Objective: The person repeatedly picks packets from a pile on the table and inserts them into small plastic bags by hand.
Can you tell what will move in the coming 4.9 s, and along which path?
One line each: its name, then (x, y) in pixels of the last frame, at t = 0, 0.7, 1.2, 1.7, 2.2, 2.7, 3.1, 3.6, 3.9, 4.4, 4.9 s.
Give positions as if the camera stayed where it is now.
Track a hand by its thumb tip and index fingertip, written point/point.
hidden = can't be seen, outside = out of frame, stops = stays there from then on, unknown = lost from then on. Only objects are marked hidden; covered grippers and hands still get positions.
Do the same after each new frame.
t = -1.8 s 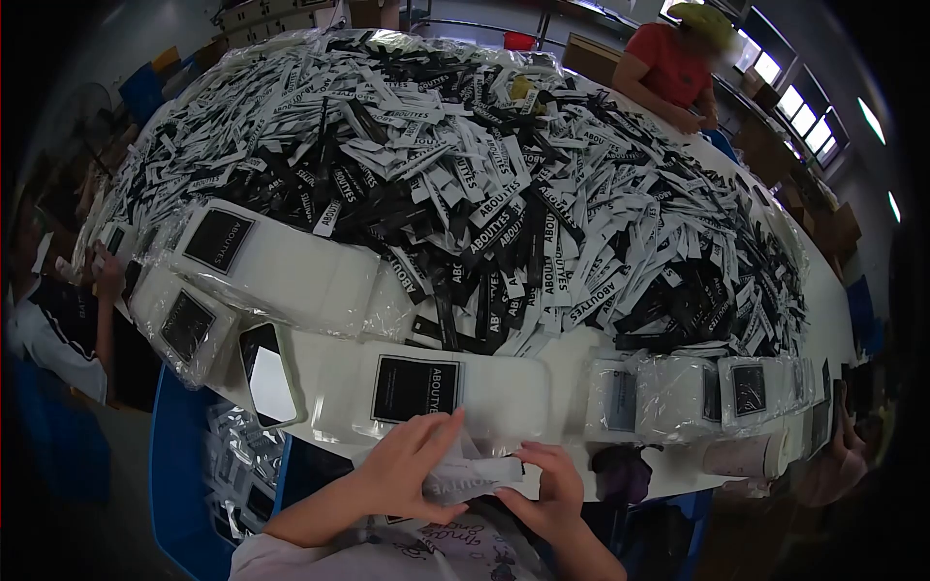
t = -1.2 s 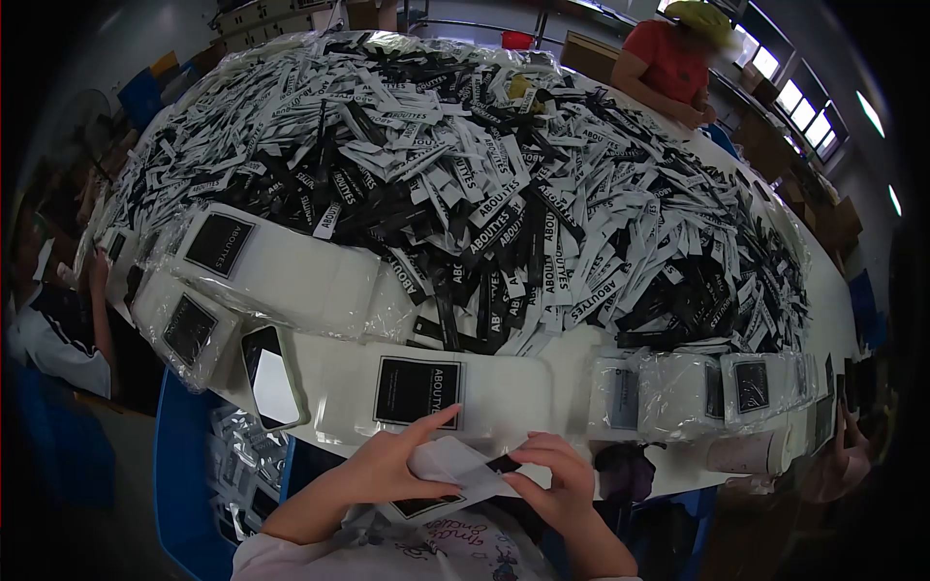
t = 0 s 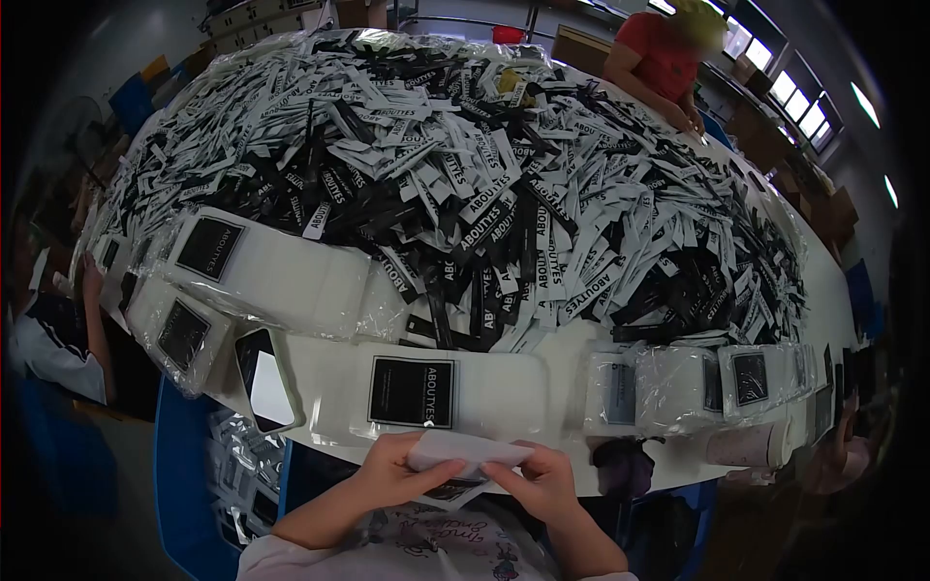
clear plastic bag with black label: (458, 465) (226, 465) hidden hidden hidden hidden hidden hidden hidden hidden hidden
clear plastic bag with black label: (450, 395) (450, 395) (450, 395) (450, 395) (450, 395) (450, 395) (452, 396) (459, 431) (422, 457) (443, 474) (454, 477)
pair of black and white packets: hidden hidden hidden hidden (578, 281) (571, 293) (621, 440) (574, 448) (488, 480) (508, 470) (514, 478)
left hand: (459, 474)/(458, 451) (307, 497)/(300, 458) (463, 447)/(469, 403) (449, 438)/(464, 410) (445, 439)/(464, 413) (442, 441)/(464, 415) (432, 434)/(443, 413) (470, 474)/(477, 470) (471, 492)/(470, 431) (457, 499)/(475, 448) (477, 512)/(464, 427)
right hand: (489, 469)/(487, 454) (655, 343)/(654, 290) (600, 323)/(602, 289) (570, 334)/(573, 315) (591, 306)/(584, 269) (530, 312)/(552, 319) (612, 465)/(608, 458) (535, 448)/(538, 445) (454, 481)/(458, 462) (474, 483)/(487, 475) (485, 470)/(460, 438)

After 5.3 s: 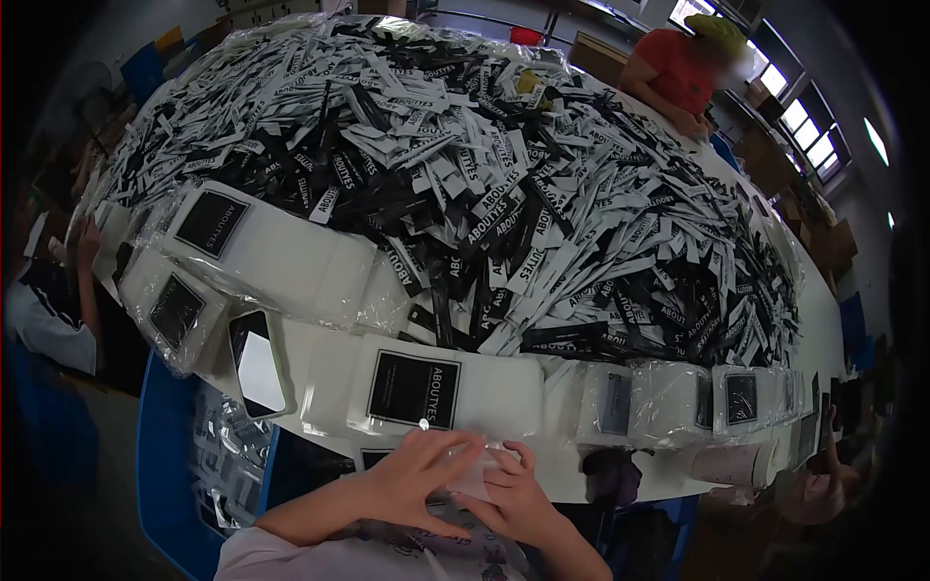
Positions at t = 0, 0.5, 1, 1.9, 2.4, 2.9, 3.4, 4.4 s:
pair of black and white packets: (487, 472) (481, 462) (449, 474) hidden hidden hidden hidden hidden
clear plastic bag with black label: (452, 394) (452, 394) (452, 394) (452, 394) (459, 407) (409, 462) (439, 479) (451, 476)
pair of black and white packets: hidden hidden hidden (666, 397) (580, 468) (475, 489) (491, 475) (465, 474)
left hand: (462, 517)/(478, 433) (453, 483)/(453, 442) (431, 486)/(444, 473) (433, 465)/(446, 430) (443, 452)/(454, 433) (468, 498)/(477, 443) (443, 504)/(470, 459) (453, 509)/(458, 421)
right hand: (461, 502)/(460, 485) (473, 464)/(478, 447) (473, 484)/(470, 471) (659, 377)/(678, 372) (566, 445)/(553, 452) (451, 486)/(456, 470) (462, 488)/(470, 472) (455, 506)/(454, 490)

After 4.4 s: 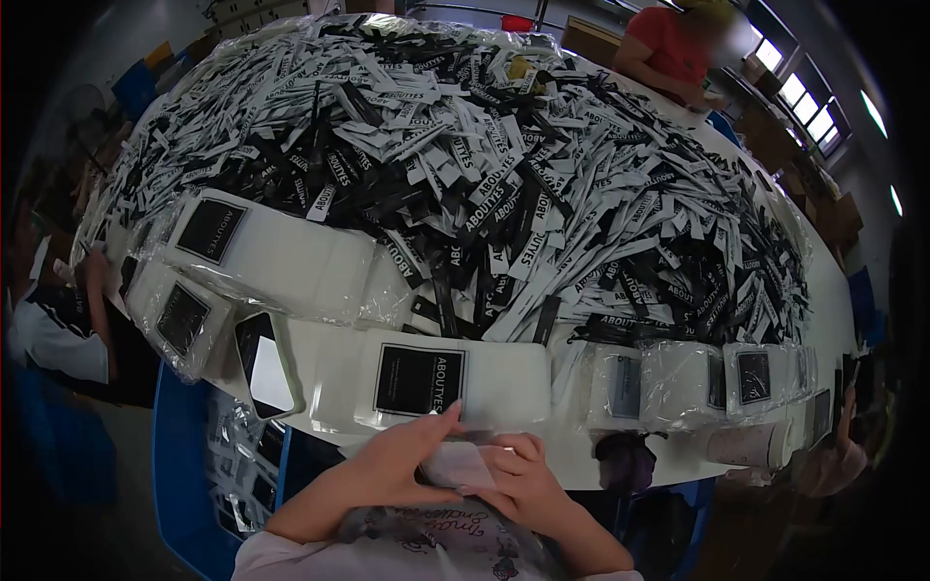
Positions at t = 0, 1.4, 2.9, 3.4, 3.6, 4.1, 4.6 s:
clear plastic bag with black label: (455, 466) (330, 466) hidden hidden hidden hidden hidden
clear plastic bag with black label: (458, 383) (458, 383) (438, 471) (447, 463) (447, 466) (436, 463) (438, 465)
pair of black and white packets: hidden (563, 287) (487, 489) (508, 472) (550, 469) (474, 458) (451, 464)
left hand: (461, 501)/(463, 411) (341, 488)/(344, 445) (460, 507)/(473, 430) (446, 496)/(458, 437) (465, 495)/(457, 422) (462, 505)/(457, 420) (444, 483)/(454, 410)
right hand: (465, 497)/(463, 481) (543, 280)/(554, 298) (455, 487)/(465, 471) (475, 474)/(485, 464) (565, 463)/(549, 450) (457, 491)/(459, 463) (467, 488)/(456, 468)

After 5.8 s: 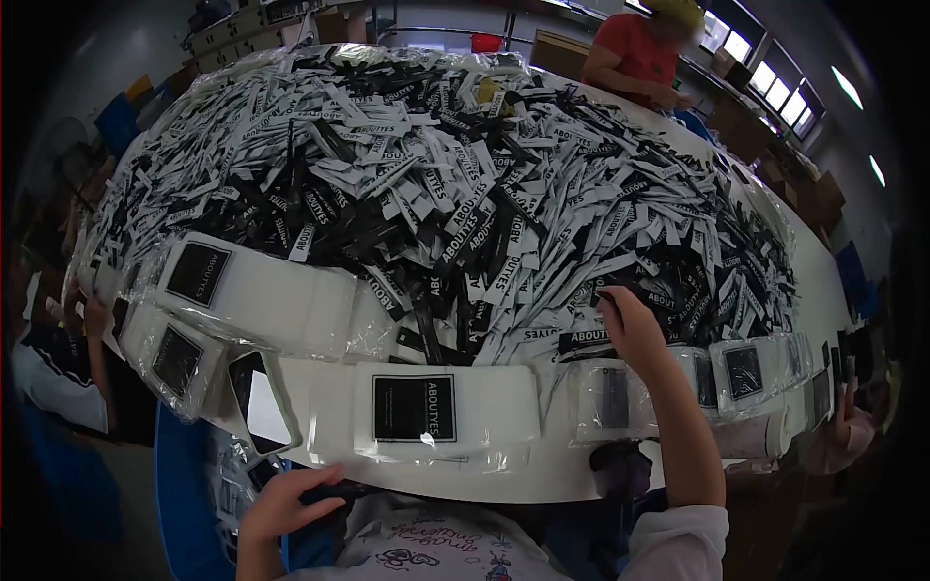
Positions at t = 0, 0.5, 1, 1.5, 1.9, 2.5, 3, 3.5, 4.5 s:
clear plastic bag with black label: (452, 407) (452, 407) (452, 407) (452, 407) (449, 463) (444, 497) (441, 489) (447, 489) (300, 500)
pair of black and white packets: (604, 302) (497, 479) (531, 497) (575, 477) (530, 474) (496, 500) (531, 476) (485, 484) hidden
left hand: (340, 511)/(340, 472) (458, 495)/(457, 447) (476, 529)/(485, 534) (445, 459)/(449, 436) (471, 514)/(477, 476) (451, 521)/(469, 470) (464, 513)/(456, 443) (471, 525)/(465, 443) (294, 515)/(302, 495)
right hand: (600, 313)/(601, 294) (481, 473)/(465, 459) (556, 483)/(557, 483) (576, 459)/(568, 466) (495, 468)/(511, 447) (464, 525)/(473, 501) (539, 464)/(507, 443) (473, 514)/(471, 496) (559, 382)/(558, 366)

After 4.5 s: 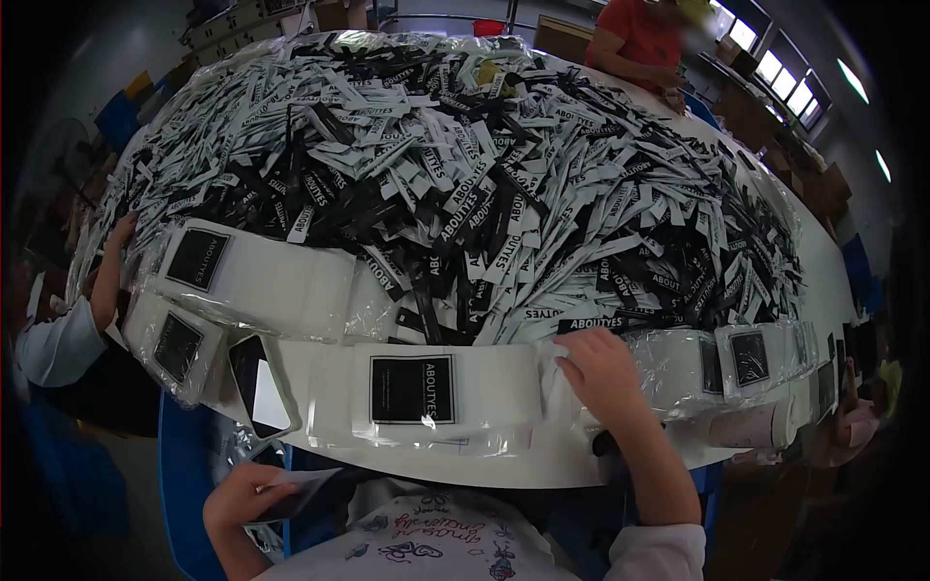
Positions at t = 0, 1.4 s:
clear plastic bag with black label: (450, 388) (452, 421)
pair of black and white packets: (561, 350) (577, 433)
left hand: (291, 499)/(299, 478) (450, 468)/(455, 448)
right hand: (560, 363)/(559, 346) (549, 423)/(545, 430)

